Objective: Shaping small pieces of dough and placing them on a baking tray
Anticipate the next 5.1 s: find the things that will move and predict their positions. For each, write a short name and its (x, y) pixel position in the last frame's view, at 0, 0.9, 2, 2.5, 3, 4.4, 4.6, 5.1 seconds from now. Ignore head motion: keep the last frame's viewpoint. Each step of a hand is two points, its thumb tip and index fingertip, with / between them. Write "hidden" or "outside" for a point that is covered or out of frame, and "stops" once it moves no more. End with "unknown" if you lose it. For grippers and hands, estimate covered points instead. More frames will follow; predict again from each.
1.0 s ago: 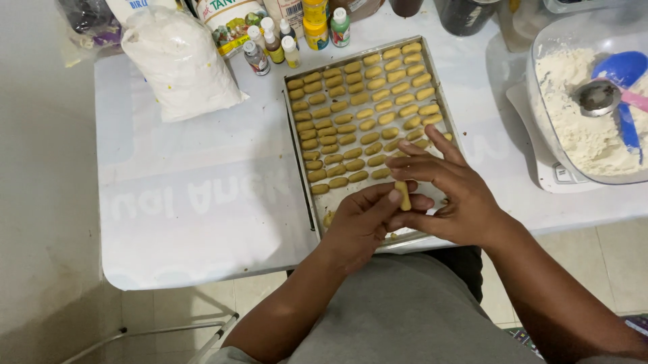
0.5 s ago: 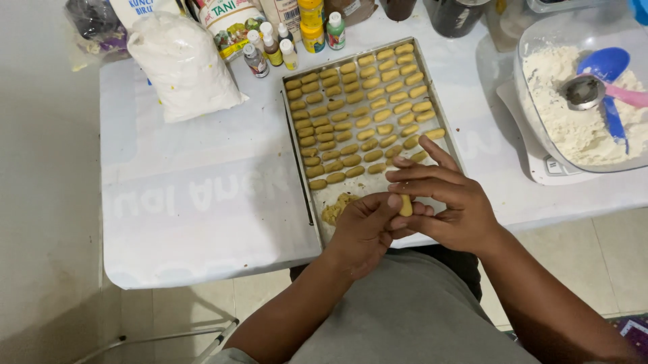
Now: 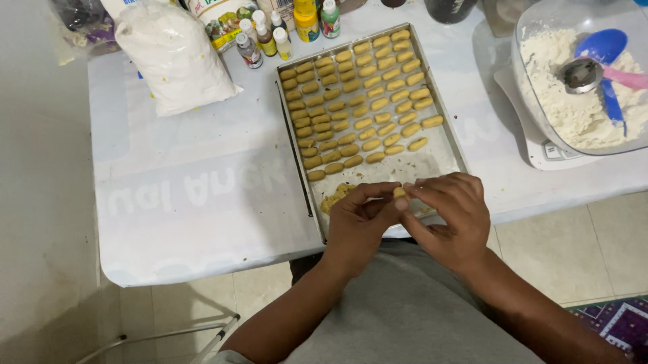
small oblong dough piece: (399, 192) hidden (434, 126) stops
large lump of yellow dough: (336, 197) (336, 197) (348, 195) (353, 195) hidden (348, 186) (345, 187) (339, 187)
small oblong dough piece: hidden hidden hidden (381, 209) (355, 198) hidden hidden hidden
left hand: (405, 202)/(400, 183) (303, 196)/(275, 169) (345, 204)/(346, 204) (344, 205)/(346, 206) (323, 153)/(364, 142) (283, 144)/(306, 154) (270, 146)/(292, 167) (284, 147)/(296, 170)
right hand: (401, 204)/(408, 188) (419, 172)/(403, 156) (370, 207)/(361, 197) (373, 213)/(369, 202) (356, 202)/(346, 181) (362, 215)/(349, 202) (350, 228)/(343, 214) (354, 223)/(348, 217)

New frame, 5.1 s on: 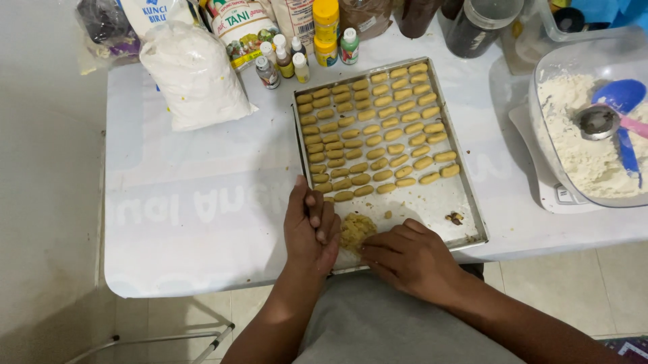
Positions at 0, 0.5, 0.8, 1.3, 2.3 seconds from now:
large lump of yellow dough: (355, 232) (350, 236) (367, 247) (367, 247) hidden
tiny pinch of dough: hidden hidden (379, 246) (378, 221) hidden
left hand: (301, 179)/(311, 203) (287, 183)/(298, 206) (291, 186)/(302, 207) (322, 177)/(345, 180) (333, 171)/(363, 177)
right hand: (365, 259)/(359, 252) (370, 257)/(368, 249) (374, 249)/(377, 244) (380, 222)/(374, 211) (363, 246)/(351, 227)

